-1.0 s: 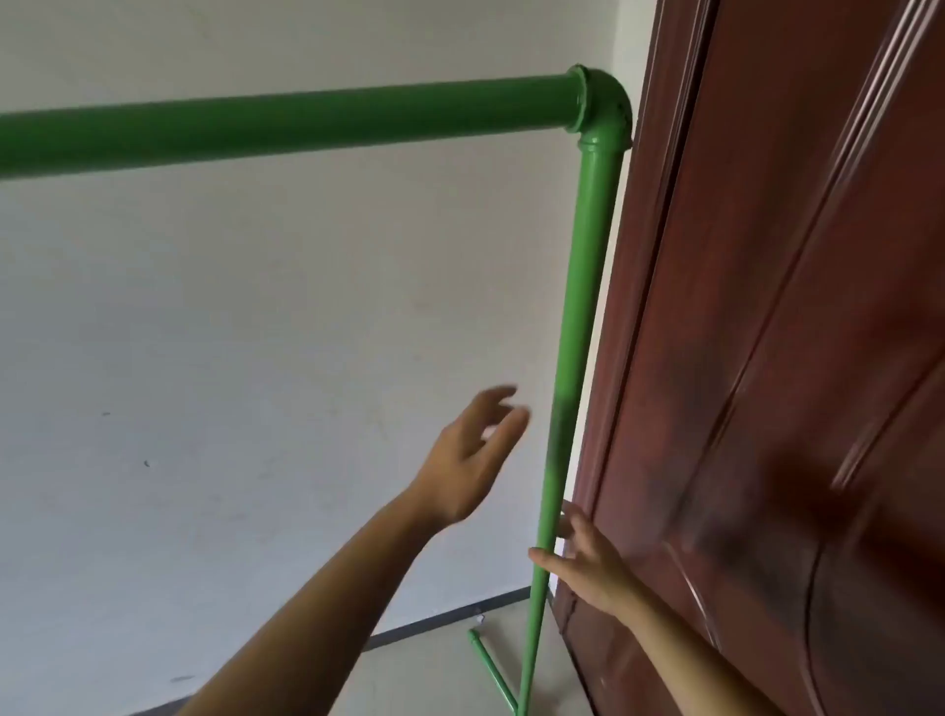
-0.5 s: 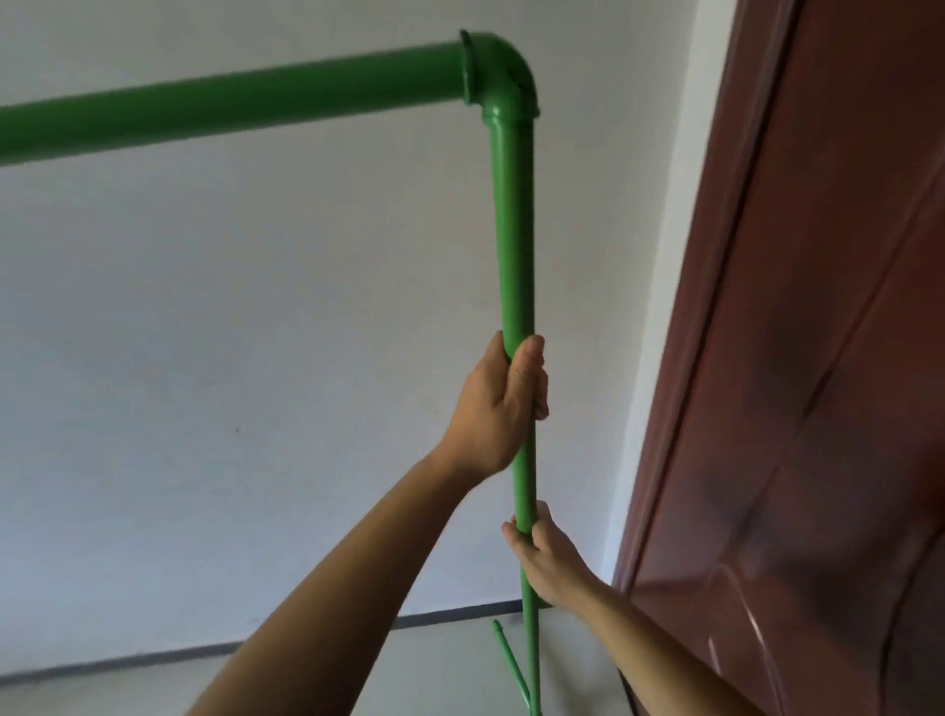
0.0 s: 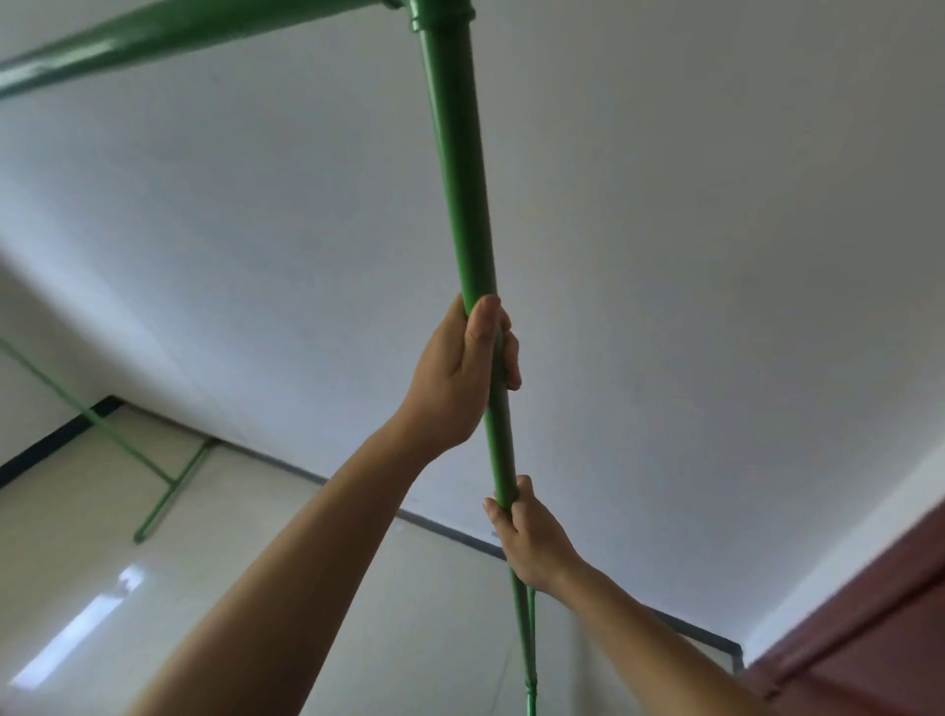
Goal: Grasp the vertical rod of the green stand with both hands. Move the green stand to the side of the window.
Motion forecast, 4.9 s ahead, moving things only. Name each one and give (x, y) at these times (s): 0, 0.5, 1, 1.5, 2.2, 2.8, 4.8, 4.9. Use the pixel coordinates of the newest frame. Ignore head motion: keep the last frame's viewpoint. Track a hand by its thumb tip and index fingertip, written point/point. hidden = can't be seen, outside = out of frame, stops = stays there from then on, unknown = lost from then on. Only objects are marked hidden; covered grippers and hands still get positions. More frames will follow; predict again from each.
green metal pipe stand: (464, 162) (447, 210) (445, 202) (437, 196) (351, 200) (122, 227) outside outside
left hand: (491, 294)/(505, 332) (471, 317)/(481, 348) (176, 31)/(152, 14) (205, 16)/(209, 95) (57, 46)/(62, 114) outside outside outside
right hand: (486, 496)/(500, 501) (469, 489)/(479, 487) (435, 383)/(439, 392) (434, 381)/(459, 412) (375, 388)/(405, 410) (207, 390)/(227, 408) outside outside

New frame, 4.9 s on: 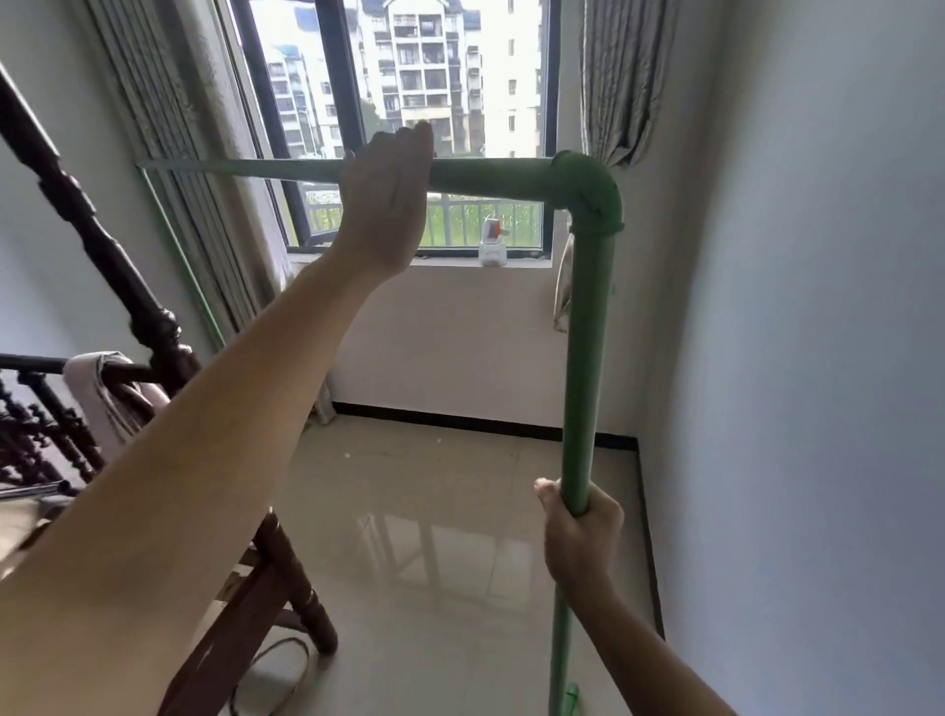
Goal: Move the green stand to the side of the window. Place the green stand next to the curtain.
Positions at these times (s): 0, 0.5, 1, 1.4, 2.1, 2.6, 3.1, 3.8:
green metal pipe stand: (589, 298) (565, 228) (593, 197) (614, 183) (622, 165) stops
left hand: (404, 139)/(420, 167) (444, 137)/(446, 158) (506, 136)/(502, 151) (543, 133)/(535, 146) (572, 134)/(557, 138) (585, 134)/(566, 137) (581, 137)/(562, 137) (578, 141)/(565, 135)
right hand: (542, 482)/(565, 524) (532, 352)/(543, 375) (564, 296)/(574, 317) (590, 268)/(600, 282) (603, 232)/(602, 244) (607, 213)/(611, 236) (605, 237)/(609, 246) (605, 247)/(609, 253)

